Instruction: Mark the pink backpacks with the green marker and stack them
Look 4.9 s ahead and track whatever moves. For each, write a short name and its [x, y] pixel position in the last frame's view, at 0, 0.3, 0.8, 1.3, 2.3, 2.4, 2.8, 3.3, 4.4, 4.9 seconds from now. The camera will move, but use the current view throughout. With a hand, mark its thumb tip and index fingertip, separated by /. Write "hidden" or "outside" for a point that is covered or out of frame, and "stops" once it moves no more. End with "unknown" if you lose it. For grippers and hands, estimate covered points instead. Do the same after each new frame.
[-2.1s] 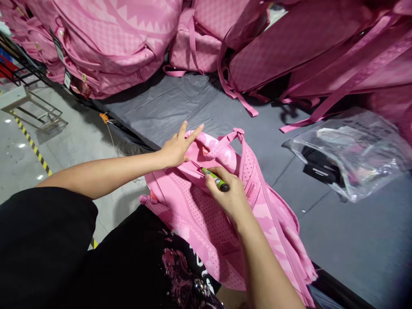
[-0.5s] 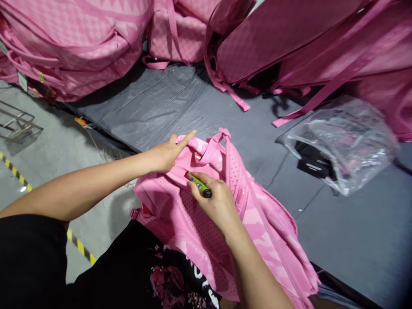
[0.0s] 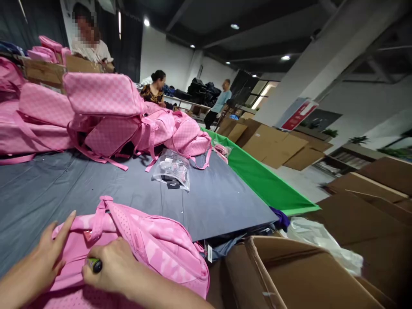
green marker: [95, 264] [104, 274] [148, 276] [136, 265] [132, 259] [132, 261] [132, 255] [116, 261] [112, 262] [190, 194]
pink backpack: [132, 266] [132, 262] [141, 278] [125, 276] [126, 276] [125, 277] [126, 275] [134, 273] [141, 271] [125, 287]
right hand: [85, 262]/[88, 266] [95, 276]/[100, 270] [131, 272]/[118, 268] [132, 265]/[120, 250] [131, 259]/[122, 243] [131, 260]/[121, 242] [127, 259]/[114, 246] [118, 260]/[108, 249] [108, 264]/[104, 258] [177, 187]/[174, 184]

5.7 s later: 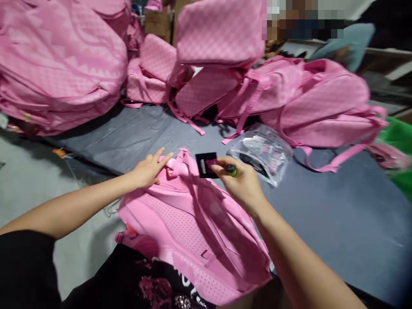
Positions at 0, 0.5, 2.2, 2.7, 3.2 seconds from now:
green marker: [231, 170] [164, 185] hidden [226, 141] [285, 179]
pink backpack: [193, 232] [179, 231] hidden outside [167, 18]
black card tag: [207, 165] [159, 185] hidden hidden hidden
left hand: [157, 180]/[171, 154] [146, 192]/[142, 166] unknown
right hand: [213, 165]/[209, 165] [168, 186]/[164, 187] unknown

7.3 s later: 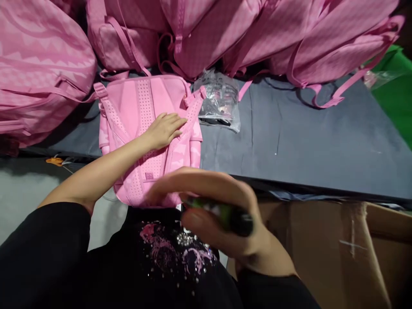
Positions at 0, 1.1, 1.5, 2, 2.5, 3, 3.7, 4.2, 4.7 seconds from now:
green marker: hidden [222, 169] [216, 169] [207, 140] [201, 132] [200, 135] [223, 87] [219, 135] [213, 136]
pink backpack: [149, 139] [164, 149] [161, 143] [168, 147] [164, 148] [162, 144] [160, 142] [161, 144] [161, 138]
left hand: [181, 131]/[185, 121] [196, 134]/[193, 132] [200, 122]/[198, 122] [199, 123]/[197, 125] [193, 119]/[188, 121] [192, 122]/[189, 124] [174, 103]/[174, 88] [189, 138]/[187, 129] [192, 137]/[188, 137]

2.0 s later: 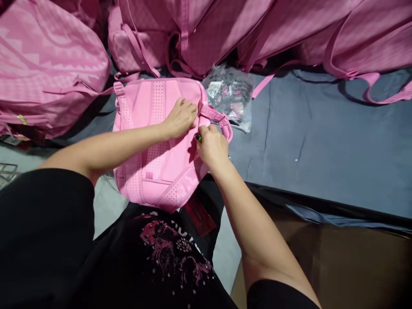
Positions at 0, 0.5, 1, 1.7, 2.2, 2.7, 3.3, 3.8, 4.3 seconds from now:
green marker: [201, 138] [196, 130] [195, 134] [208, 80] [209, 132] [203, 133] [204, 128] [203, 130] [202, 132]
pink backpack: [161, 143] [158, 145] [158, 141] [154, 138] [155, 140] [156, 135] [156, 132] [156, 132] [156, 136]
left hand: [194, 121]/[192, 123] [186, 116]/[185, 119] [186, 120]/[186, 122] [168, 100]/[169, 86] [183, 136]/[182, 127] [186, 135]/[183, 135] [186, 131]/[184, 134] stops
right hand: [197, 139]/[196, 134] [192, 127]/[190, 126] [190, 129]/[189, 129] [187, 63]/[192, 76] [198, 125]/[205, 128] [192, 127]/[194, 131] [191, 125]/[194, 130] [191, 127]/[195, 132] [189, 129]/[193, 133]

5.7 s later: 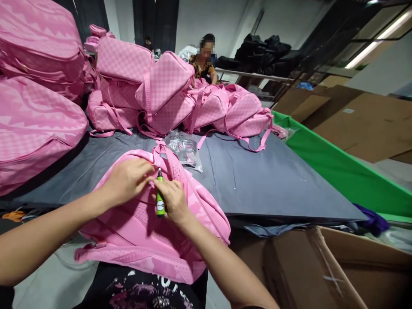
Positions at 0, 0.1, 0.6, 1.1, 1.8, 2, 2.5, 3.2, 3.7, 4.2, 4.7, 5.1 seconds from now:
green marker: [160, 196] [163, 197] [169, 202] [177, 186] [174, 191] [179, 187] [173, 179] [170, 180] [170, 181] [167, 183] [141, 198] [141, 196]
pink backpack: [158, 219] [157, 215] [160, 211] [163, 210] [163, 204] [163, 203] [161, 204] [162, 206] [161, 205] [165, 207] [166, 219] [164, 221]
left hand: [150, 175]/[151, 174] [151, 167]/[154, 158] [160, 176]/[178, 159] [161, 176]/[170, 149] [160, 168]/[168, 150] [160, 167]/[168, 150] [159, 165]/[168, 150] [159, 166]/[167, 151] [159, 164]/[166, 152] [150, 173]/[164, 152] [114, 199]/[124, 161] [114, 191]/[126, 163]
right hand: [158, 193]/[154, 183] [157, 191]/[155, 181] [160, 202]/[159, 191] [170, 184]/[169, 173] [166, 192]/[164, 184] [170, 186]/[171, 175] [167, 181]/[164, 178] [165, 181]/[158, 179] [165, 182]/[159, 179] [161, 183]/[158, 181] [135, 200]/[133, 200] [133, 197]/[132, 195]

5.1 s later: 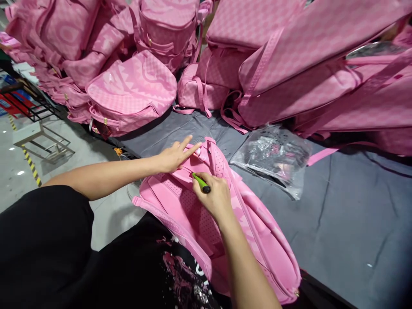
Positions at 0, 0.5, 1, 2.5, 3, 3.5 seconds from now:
green marker: [202, 183] [200, 181] [195, 181] [186, 172] stops
pink backpack: [216, 221] [214, 222] [214, 220] [204, 204] stops
right hand: [194, 180]/[193, 177] [193, 179]/[192, 175] [186, 179]/[184, 176] [182, 173]/[180, 167] stops

